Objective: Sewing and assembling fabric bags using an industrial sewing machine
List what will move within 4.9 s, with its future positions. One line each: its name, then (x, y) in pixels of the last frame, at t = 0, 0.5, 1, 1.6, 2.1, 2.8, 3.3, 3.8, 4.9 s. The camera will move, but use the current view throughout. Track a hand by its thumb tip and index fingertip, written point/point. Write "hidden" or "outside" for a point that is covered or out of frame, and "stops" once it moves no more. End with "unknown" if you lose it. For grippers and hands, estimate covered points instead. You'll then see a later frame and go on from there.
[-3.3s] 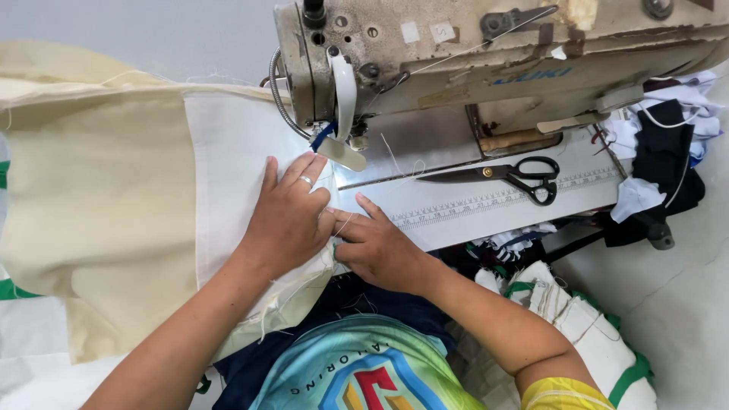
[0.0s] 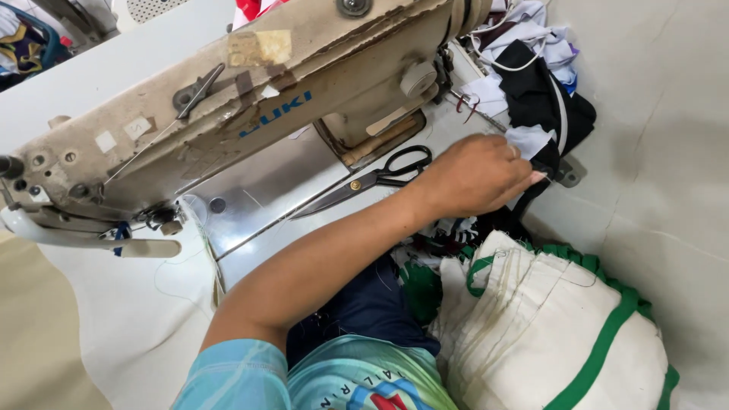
long white thread: hidden (589, 253) (547, 227) (507, 202) (527, 181) (520, 166) (513, 187) (513, 162) hidden
left hand: (535, 179)/(512, 178) (589, 363)/(596, 364) (539, 190)/(547, 197) (521, 273)/(512, 273) (530, 263)/(525, 265) (500, 255)/(504, 259) (488, 257)/(493, 267) (494, 257)/(509, 258) (504, 256)/(504, 257)

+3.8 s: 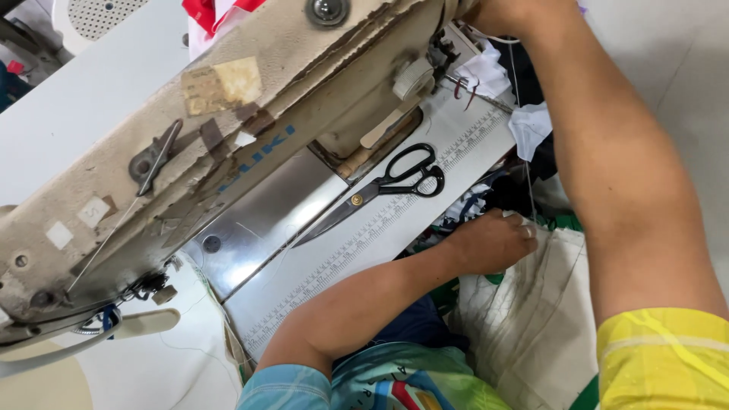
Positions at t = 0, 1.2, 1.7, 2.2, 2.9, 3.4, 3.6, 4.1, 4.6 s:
cream and white fabric bag: (120, 359) (120, 359) (120, 359) (120, 359) (120, 359) (120, 359) (120, 359) (151, 375) (159, 377)
long white thread: (523, 142) hidden (510, 176) (507, 175) hidden hidden hidden hidden hidden
left hand: (512, 245)/(528, 244) (522, 241)/(522, 242) (517, 240)/(517, 237) (516, 236)/(515, 233) (500, 243)/(521, 220) outside outside outside outside
right hand: (464, 25)/(458, 20) (386, 50)/(369, 32) unknown

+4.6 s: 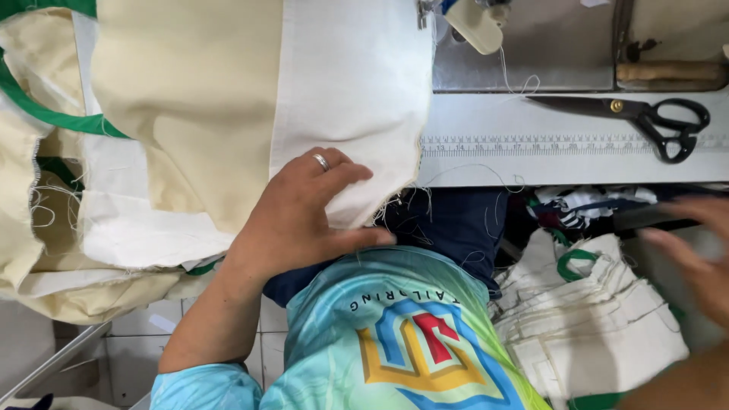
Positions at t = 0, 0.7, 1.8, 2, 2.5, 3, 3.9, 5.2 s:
cream and white fabric bag: (256, 125) (262, 121) (269, 125) (265, 124) (257, 120) (262, 127) (262, 119) (279, 121)
black tailor scissors: (632, 113) (632, 113) (513, 140) (513, 148) (603, 114) (596, 130) stops
left hand: (385, 233)/(368, 181) (328, 148)/(303, 176) (319, 147)/(311, 161) (322, 149)/(315, 163) (318, 141)/(291, 172) (322, 146)/(310, 163) (293, 130)/(287, 147) outside/(245, 36)
right hand: (604, 223)/(619, 195) (472, 245)/(453, 209) (400, 179)/(420, 159) (406, 177)/(424, 172) (460, 127)/(481, 118) (417, 197)/(415, 194) (484, 193)/(490, 193) (435, 141)/(438, 150)

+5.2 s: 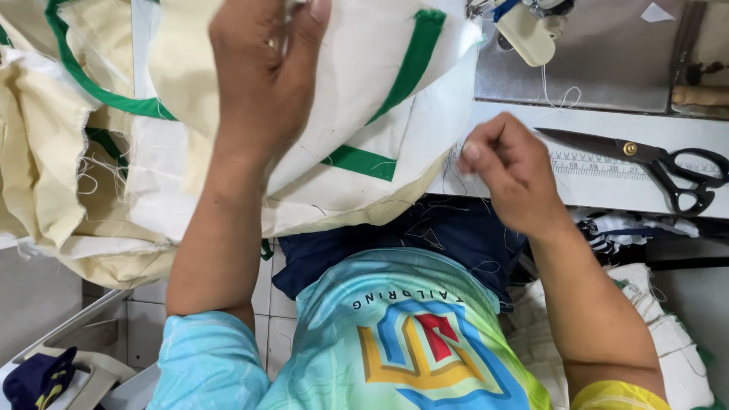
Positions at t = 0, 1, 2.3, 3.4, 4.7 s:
cream and white fabric bag: (313, 114) (301, 101) (303, 115) (309, 105) (299, 82)
left hand: outside/(295, 32) (401, 163)/(416, 154) (454, 137)/(455, 101) (435, 215)/(450, 156) (426, 136)/(448, 116)
right hand: (469, 151)/(471, 160) (444, 200)/(441, 196) (449, 185)/(456, 202) (449, 194)/(448, 207) (447, 164)/(441, 171)

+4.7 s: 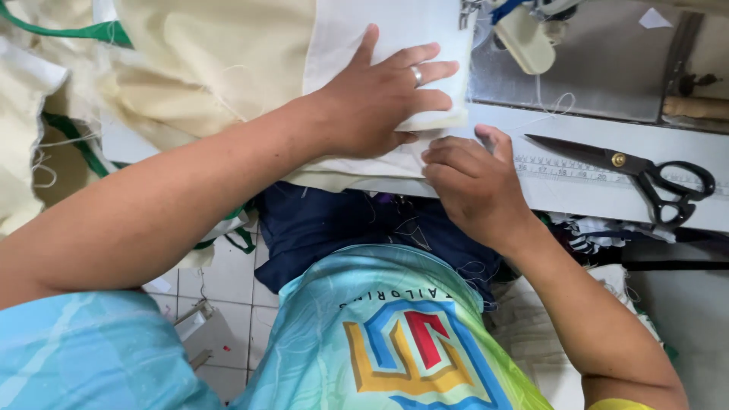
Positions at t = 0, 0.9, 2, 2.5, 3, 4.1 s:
cream and white fabric bag: (279, 74) (288, 76) (293, 64) (293, 67) (295, 55) (295, 45)
left hand: (414, 138)/(437, 118) (429, 154)/(439, 129) (424, 101)/(435, 94) (431, 133)/(442, 115) (437, 73)/(424, 79) (433, 66)/(443, 56)
right hand: (435, 168)/(428, 176) (447, 162)/(436, 169) (446, 155)/(432, 162) (441, 150)/(429, 152) (441, 113)/(435, 117) (445, 83)/(451, 88)

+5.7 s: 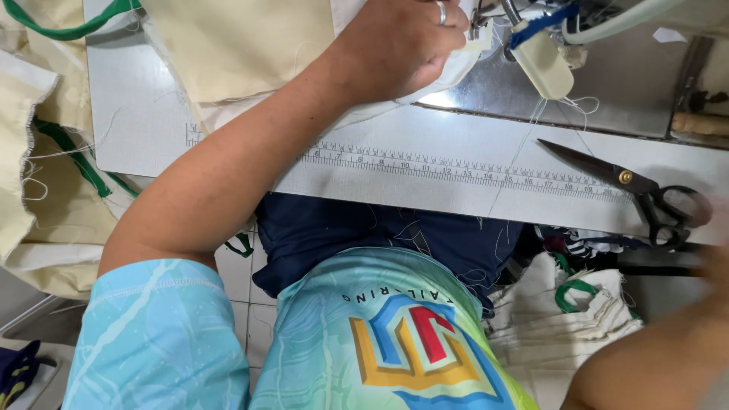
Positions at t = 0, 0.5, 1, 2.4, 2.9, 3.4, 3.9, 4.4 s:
cream and white fabric bag: (290, 46) (282, 40) (257, 34) (257, 72) (248, 65) (266, 85) (260, 92) (284, 141)
black tailor scissors: (637, 184) (692, 153) stops
right hand: (594, 207)/(634, 167) (444, 104)/(449, 78) (440, 111)/(437, 110) (440, 145)/(449, 119) (445, 119)/(443, 120) (449, 123)/(441, 122) (440, 144)/(436, 118) (463, 163)/(493, 110)

